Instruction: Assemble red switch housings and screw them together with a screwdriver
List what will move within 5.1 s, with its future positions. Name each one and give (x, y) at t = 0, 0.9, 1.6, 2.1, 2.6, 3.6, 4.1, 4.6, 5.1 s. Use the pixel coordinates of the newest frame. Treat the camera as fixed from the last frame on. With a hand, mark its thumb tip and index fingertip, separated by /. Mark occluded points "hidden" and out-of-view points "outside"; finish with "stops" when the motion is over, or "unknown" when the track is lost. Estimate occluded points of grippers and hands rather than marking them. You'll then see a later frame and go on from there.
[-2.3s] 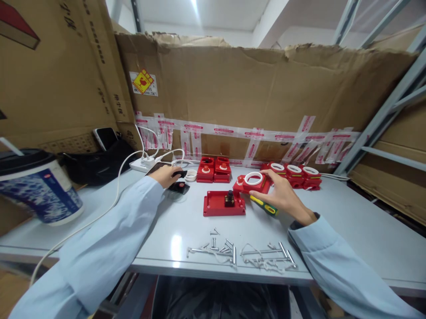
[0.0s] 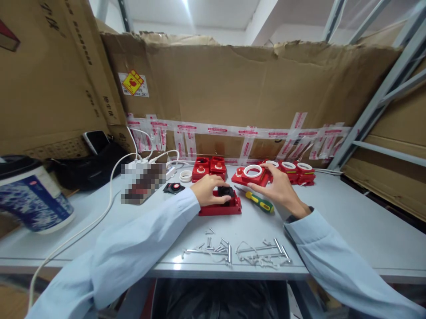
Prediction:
left hand: (229, 199)/(230, 188) (229, 199)/(231, 185) (178, 200)/(173, 196) (174, 200)/(171, 191) (174, 197)/(173, 190) (228, 195)/(228, 187) stops

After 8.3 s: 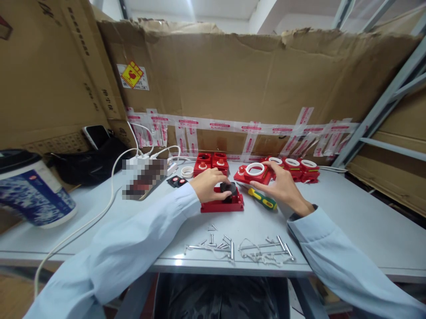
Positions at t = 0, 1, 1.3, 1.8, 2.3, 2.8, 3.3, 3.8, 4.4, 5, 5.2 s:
red housing cover with white ring: (254, 174) (225, 185) (224, 189) (224, 192) (224, 194) (223, 194) (224, 193) (225, 193) (222, 194) (218, 194) (217, 194)
green and yellow screwdriver: (258, 196) (258, 196) (258, 196) (258, 196) (258, 196) (258, 196) (258, 196) (258, 196) (257, 195) (262, 178) (240, 199)
left hand: (229, 193)/(229, 186) (224, 200)/(229, 171) (223, 203)/(228, 176) (224, 207)/(228, 180) (225, 209)/(228, 182) (225, 209)/(226, 180) (227, 205)/(231, 178) (230, 208)/(234, 180) (225, 209)/(229, 182) (219, 210)/(216, 188) (218, 210)/(216, 188)
right hand: (251, 182)/(260, 164) (232, 195)/(231, 168) (231, 204)/(229, 189) (235, 202)/(228, 191) (235, 203)/(231, 191) (234, 205)/(227, 184) (233, 204)/(226, 183) (244, 197)/(239, 175) (260, 202)/(258, 197) (263, 166)/(266, 170) (241, 183)/(248, 189)

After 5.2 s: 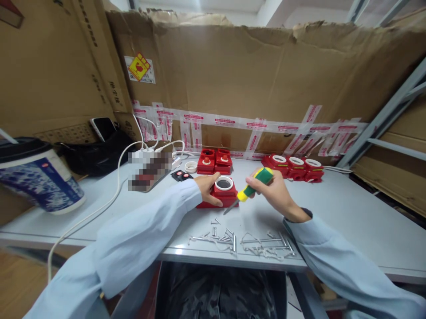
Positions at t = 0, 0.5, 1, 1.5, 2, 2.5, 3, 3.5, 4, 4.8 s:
green and yellow screwdriver: (251, 189) (247, 191) (251, 185) (235, 193) (243, 188) (270, 164) (261, 166) (262, 165) (262, 165) (259, 168)
small silver screw: (216, 222) (216, 222) (216, 222) (216, 222) (220, 214) (236, 183) (231, 178) (231, 178) (232, 177) (232, 182)
left hand: (221, 205)/(219, 183) (223, 204)/(229, 177) stops
right hand: (246, 178)/(252, 185) (240, 180)/(247, 186) (248, 173)/(251, 180) (231, 182)/(238, 189) (239, 178)/(246, 184) (271, 152)/(273, 159) (262, 155)/(263, 161) (262, 155)/(263, 162) (262, 154)/(263, 162) (258, 157)/(260, 164)

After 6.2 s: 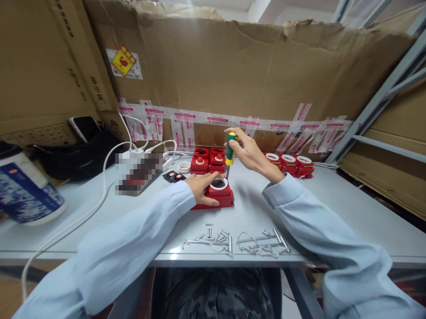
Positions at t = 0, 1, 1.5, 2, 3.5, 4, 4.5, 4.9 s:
right hand: (228, 142)/(223, 135) (223, 148)/(227, 140) (234, 151)/(222, 136) (221, 140)/(230, 140) (226, 153)/(227, 150) (223, 153)/(226, 147) (227, 155)/(223, 146) (225, 145)/(232, 145)

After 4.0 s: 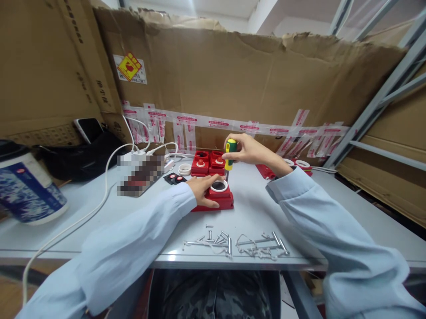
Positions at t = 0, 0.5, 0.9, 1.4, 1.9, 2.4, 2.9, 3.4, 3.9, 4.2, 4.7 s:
green and yellow screwdriver: (229, 160) (230, 160) (231, 159) (230, 161) (230, 161) (233, 161) (235, 160) (231, 159) (232, 160) (241, 182) (224, 198)
right hand: (224, 156)/(227, 150) (228, 158)/(224, 149) (226, 148)/(233, 148) (228, 157)/(223, 149) (226, 149)/(232, 146) (228, 155)/(226, 147) (231, 151)/(235, 145) (225, 150)/(232, 146) (227, 144)/(233, 142) (238, 161)/(244, 160) (221, 185)/(226, 182)

